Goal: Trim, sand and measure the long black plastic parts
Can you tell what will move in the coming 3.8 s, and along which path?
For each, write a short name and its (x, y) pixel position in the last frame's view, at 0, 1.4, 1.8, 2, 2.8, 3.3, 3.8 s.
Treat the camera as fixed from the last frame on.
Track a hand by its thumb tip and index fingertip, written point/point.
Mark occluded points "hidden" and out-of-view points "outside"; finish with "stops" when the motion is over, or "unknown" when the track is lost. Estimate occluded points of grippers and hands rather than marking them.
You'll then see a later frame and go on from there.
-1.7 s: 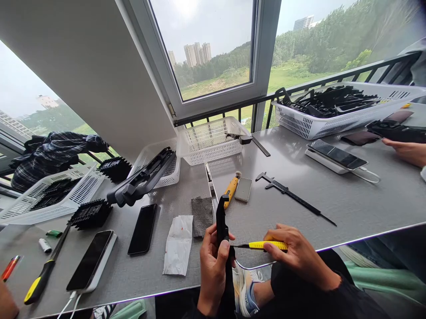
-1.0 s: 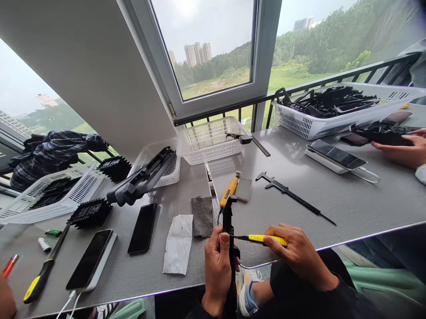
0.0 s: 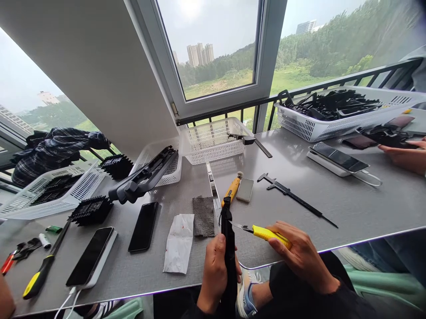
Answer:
long black plastic part: (229, 257) (234, 257) (237, 259) (238, 259) (250, 257) (239, 243) (237, 241)
yellow-handled craft knife: (265, 234) (272, 244) (277, 235) (274, 233) (280, 217) (280, 232) (277, 231)
left hand: (221, 234)/(233, 250) (227, 236)/(233, 254) (237, 240)/(239, 252) (239, 241)/(241, 253) (249, 262)/(252, 243) (238, 244)/(240, 229) (236, 241)/(238, 225)
right hand: (269, 239)/(264, 238) (270, 246)/(273, 252) (275, 236)/(275, 245) (274, 234)/(275, 243) (281, 220)/(279, 231) (280, 232)/(283, 247) (277, 230)/(280, 245)

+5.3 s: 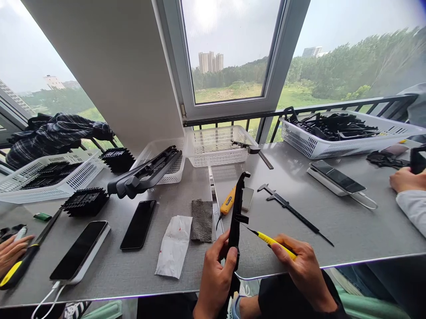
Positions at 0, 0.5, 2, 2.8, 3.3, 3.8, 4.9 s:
long black plastic part: (234, 245) (233, 246) (242, 250) (239, 247) (240, 247) (239, 248) (239, 252)
yellow-handled craft knife: (270, 241) (272, 239) (264, 241) (266, 244) (261, 243) (263, 242) (252, 243)
left hand: (235, 246)/(234, 230) (235, 249)/(235, 232) (242, 256)/(235, 231) (248, 261)/(243, 236) (248, 263)/(246, 239) (250, 267)/(242, 239) (245, 260)/(232, 240)
right hand: (270, 241)/(272, 257) (272, 240)/(273, 253) (264, 243)/(266, 253) (267, 246)/(268, 261) (265, 244)/(273, 266) (267, 247)/(271, 265) (254, 249)/(253, 261)

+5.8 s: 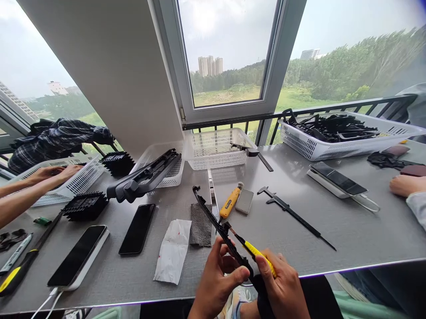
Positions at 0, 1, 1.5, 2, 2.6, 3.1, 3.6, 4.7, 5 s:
long black plastic part: (240, 260) (230, 262) (225, 260) (224, 261) (228, 256) (227, 257) (235, 260) (222, 262) (221, 262)
yellow-handled craft knife: (254, 252) (265, 247) (266, 262) (265, 269) (265, 262) (265, 261) (260, 251) (265, 262) (264, 256)
left hand: (247, 271)/(236, 248) (225, 247)/(234, 237) (221, 241)/(232, 235) (221, 239)/(232, 235) (222, 241)/(231, 235) (218, 241)/(224, 230) (224, 250)/(224, 229) (217, 241)/(230, 236) (216, 241)/(230, 235)
right hand: (254, 258)/(255, 271) (263, 252)/(259, 257) (263, 264)/(262, 270) (262, 272)/(264, 278) (263, 261)/(268, 278) (265, 262)/(267, 277) (262, 254)/(272, 278) (265, 263)/(268, 278) (266, 259)/(268, 276)

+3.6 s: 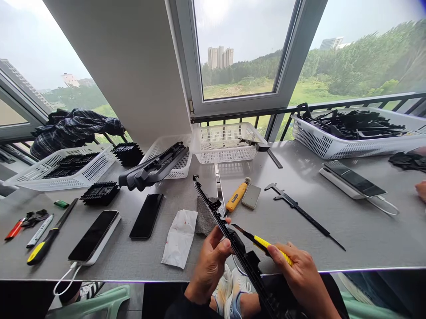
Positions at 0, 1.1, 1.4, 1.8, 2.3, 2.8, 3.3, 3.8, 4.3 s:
long black plastic part: (240, 251) (226, 252) (225, 252) (228, 247) (231, 251) (228, 249) (226, 248) (226, 251) (227, 243)
yellow-handled craft knife: (265, 245) (269, 255) (269, 249) (268, 242) (268, 257) (263, 254) (264, 256) (267, 245) (269, 255)
left hand: (229, 240)/(229, 221) (222, 232)/(234, 229) (222, 232)/(235, 228) (222, 231)/(231, 225) (223, 233)/(230, 224) unknown
right hand: (267, 247)/(276, 271) (270, 256)/(271, 270) (271, 252)/(272, 268) (272, 249)/(270, 261) (268, 259)/(261, 262) (263, 258)/(262, 266) (266, 260)/(260, 264) (270, 248)/(278, 273) (266, 261)/(264, 261)

